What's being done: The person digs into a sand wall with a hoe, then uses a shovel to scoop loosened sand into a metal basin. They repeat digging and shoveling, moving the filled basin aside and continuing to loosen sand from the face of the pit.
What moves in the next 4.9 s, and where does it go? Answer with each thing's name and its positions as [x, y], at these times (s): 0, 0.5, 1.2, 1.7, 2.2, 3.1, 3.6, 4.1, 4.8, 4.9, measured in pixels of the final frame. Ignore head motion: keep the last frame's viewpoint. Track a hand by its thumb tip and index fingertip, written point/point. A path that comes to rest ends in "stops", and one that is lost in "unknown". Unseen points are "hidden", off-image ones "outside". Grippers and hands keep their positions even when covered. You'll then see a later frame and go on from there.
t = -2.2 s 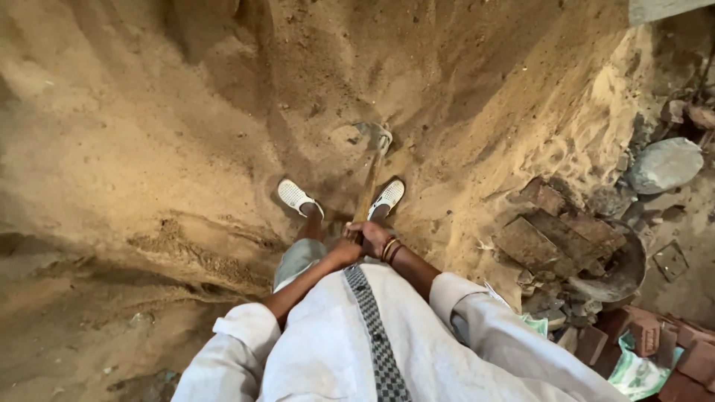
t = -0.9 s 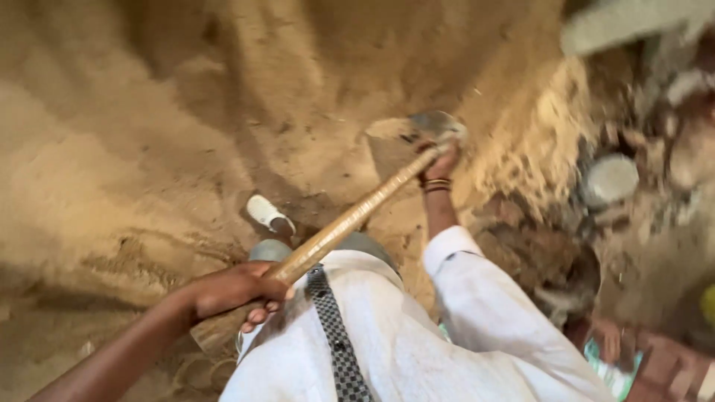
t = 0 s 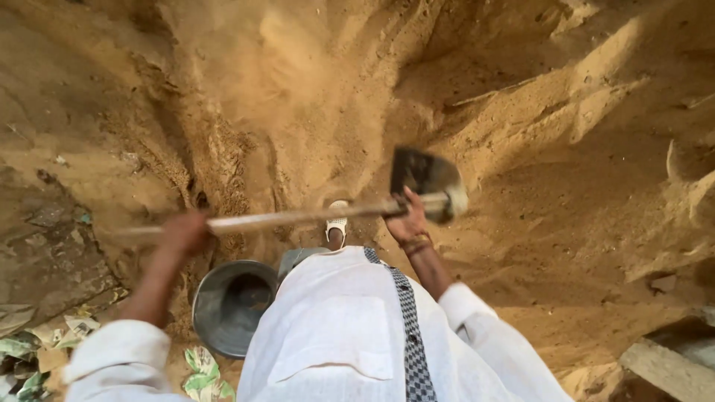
wooden-handled hoe with metal blade: [341, 212] [402, 313] [559, 328] [439, 273] [423, 268] [475, 320] [345, 203] [345, 236] [426, 361] [441, 375]
left hand: [210, 232]/[212, 230] [327, 281]/[325, 269] [438, 320]/[440, 308] [379, 327]/[381, 326] [388, 313]/[383, 315] [440, 346]/[432, 347] [187, 199]/[189, 195] [202, 252]/[210, 246] [347, 358]/[349, 338] [359, 367]/[360, 355]
right hand: [409, 191]/[404, 195] [468, 335]/[459, 339] [568, 311]/[559, 313] [409, 296]/[404, 301] [393, 282]/[386, 293] [511, 305]/[506, 308] [404, 202]/[404, 206] [399, 218]/[399, 220] [458, 354]/[453, 357] [473, 365]/[470, 369]

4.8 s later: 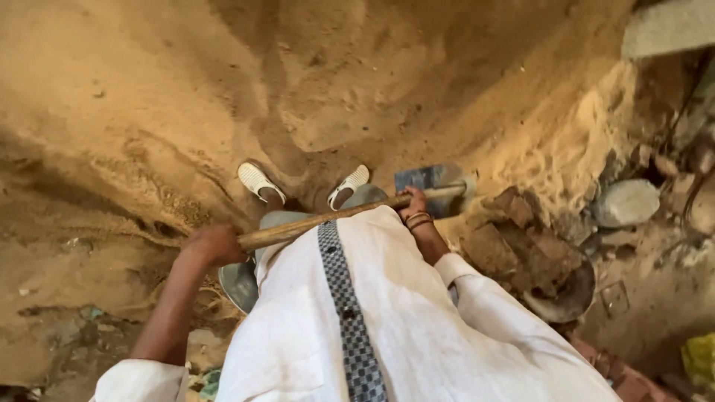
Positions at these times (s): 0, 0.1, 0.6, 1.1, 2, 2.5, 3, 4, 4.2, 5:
wooden-handled hoe with metal blade: [363, 211] [383, 213] [489, 133] [355, 167] [382, 139] [358, 166] [110, 163] [388, 201] [413, 203] [435, 66]
left hand: [245, 260]/[244, 242] [265, 259]/[267, 249] [416, 209]/[405, 204] [345, 238]/[343, 244] [386, 180]/[380, 186] [254, 241]/[259, 234] outside [273, 175]/[277, 165] [307, 178]/[308, 170] [383, 190]/[373, 181]
right hand: [409, 185]/[407, 191] [427, 184]/[425, 189] [453, 147]/[448, 157] [331, 207]/[329, 214] [379, 137]/[373, 141] [414, 112]/[415, 119] [155, 106]/[165, 113] [447, 205]/[445, 209] [462, 204]/[455, 208] [450, 28]/[448, 33]

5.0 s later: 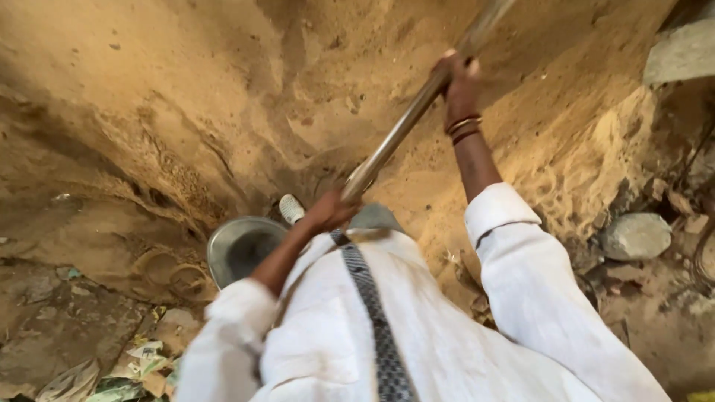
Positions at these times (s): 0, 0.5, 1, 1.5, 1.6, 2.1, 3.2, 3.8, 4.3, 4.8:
wooden-handled hoe with metal blade: [430, 92] [356, 140] [349, 167] [344, 171] [339, 174] [338, 182] [310, 160] [332, 147] [345, 158] [371, 171]
round metal basin: [251, 258] [251, 258] [251, 258] [251, 258] [251, 258] [251, 258] [273, 228] [297, 240] [393, 236] [525, 291]
left hand: [359, 205]/[353, 194] [368, 210]/[368, 217] [370, 218]/[372, 219] [347, 210]/[351, 216] [337, 216]/[335, 221] [323, 226]/[315, 217] [311, 180]/[305, 173] [313, 179]/[305, 178] [318, 190]/[306, 188] [340, 190]/[327, 189]
right hand: [449, 57]/[449, 61] [407, 219]/[404, 219] [394, 208]/[394, 206] [434, 206]/[435, 207] [454, 217]/[462, 223] [448, 219]/[452, 221] [325, 234]/[326, 235] [296, 247]/[303, 245] [395, 268]/[393, 268] [509, 319]/[505, 321]

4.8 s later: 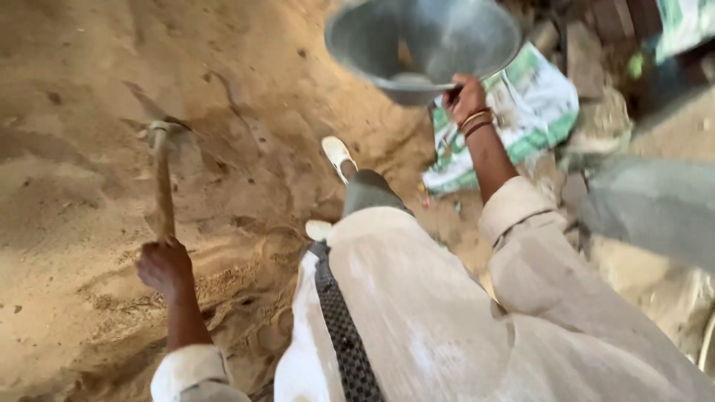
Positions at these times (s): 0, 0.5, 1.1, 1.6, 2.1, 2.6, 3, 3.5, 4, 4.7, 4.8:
wooden-handled hoe with metal blade: [163, 184] [170, 164] [151, 161] [164, 150] [156, 143] [161, 154] [177, 176] [204, 196] [184, 203] [305, 184] [329, 195]
round metal basin: [422, 42] [437, 93] [417, 143] stops
left hand: [170, 240]/[162, 255] [171, 209]/[151, 215] [154, 209]/[139, 212] [170, 187]/[156, 194] [168, 180]/[153, 184] [173, 193]/[162, 200] [200, 225]/[185, 227] [253, 244]/[252, 246] [213, 207]/[219, 211] [303, 215]/[302, 223] [312, 247]/[311, 248]
right hand: [457, 78]/[456, 86] [442, 162]/[439, 163] [400, 167]/[410, 150] [408, 169]/[410, 154] [439, 208]/[436, 203] [423, 166]/[422, 164] [418, 128]/[419, 129] [394, 87]/[390, 86] [337, 197]/[332, 191] [353, 148]/[340, 160] [387, 138]/[363, 150]

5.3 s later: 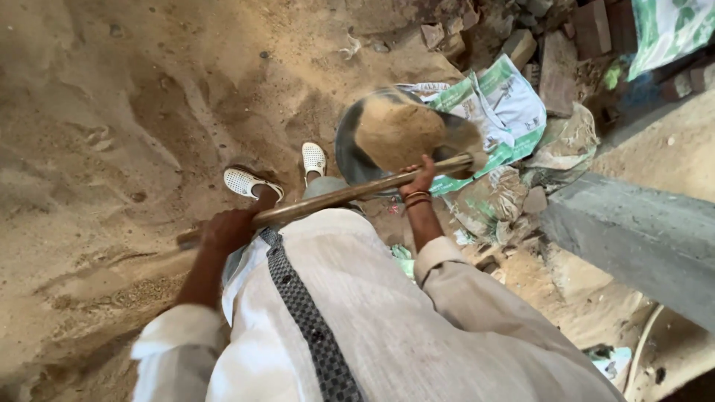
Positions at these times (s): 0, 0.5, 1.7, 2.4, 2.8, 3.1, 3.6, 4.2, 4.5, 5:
wooden-handled hoe with metal blade: [363, 190] [373, 180] [219, 72] outside [85, 119] [97, 155] [67, 163] [206, 147] [264, 182] [339, 204]
left hand: [250, 229]/[257, 216] [267, 203]/[268, 192] [130, 211]/[128, 213] [117, 86]/[108, 84] [201, 182]/[201, 183] [187, 179]/[188, 185] [128, 170]/[133, 178] [195, 210]/[186, 220] [132, 276]/[141, 275] [188, 251]/[199, 228]
right hand: [426, 153]/[420, 165] [449, 149]/[441, 163] outside/[260, 1] outside [147, 188]/[157, 190] [136, 195]/[148, 200] [87, 182]/[105, 190] [220, 108]/[221, 118] [329, 124]/[327, 136] [385, 173]/[385, 184]

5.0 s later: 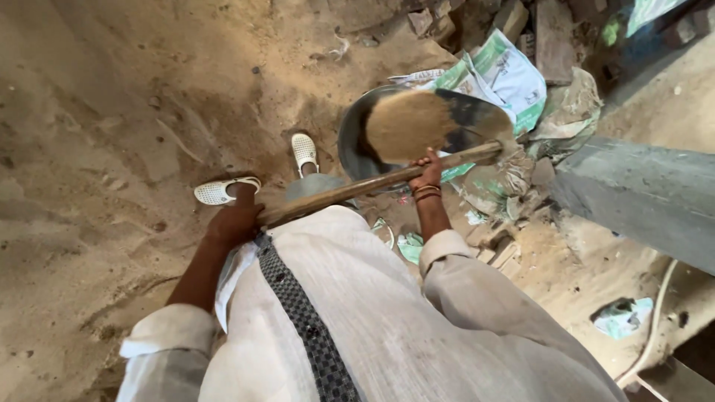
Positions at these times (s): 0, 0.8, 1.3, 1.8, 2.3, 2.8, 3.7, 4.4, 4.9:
wooden-handled hoe with metal blade: [391, 179] [362, 143] outside [160, 5] [163, 132] [184, 126] [398, 160] [437, 150] [361, 144]
left hand: [255, 231]/[262, 208] [274, 225]/[273, 218] [290, 174]/[275, 167] [256, 101]/[250, 100] [246, 175]/[250, 181] [245, 133]/[250, 143] [282, 225]/[289, 209] [323, 201]/[323, 187] [275, 251]/[271, 238]
right hand: [430, 148]/[430, 159] [375, 105]/[376, 112] outside [215, 87]/[219, 94] [206, 177]/[215, 181] [202, 136]/[209, 150] [443, 118]/[442, 129] [486, 111]/[487, 123] [390, 80]/[398, 86]

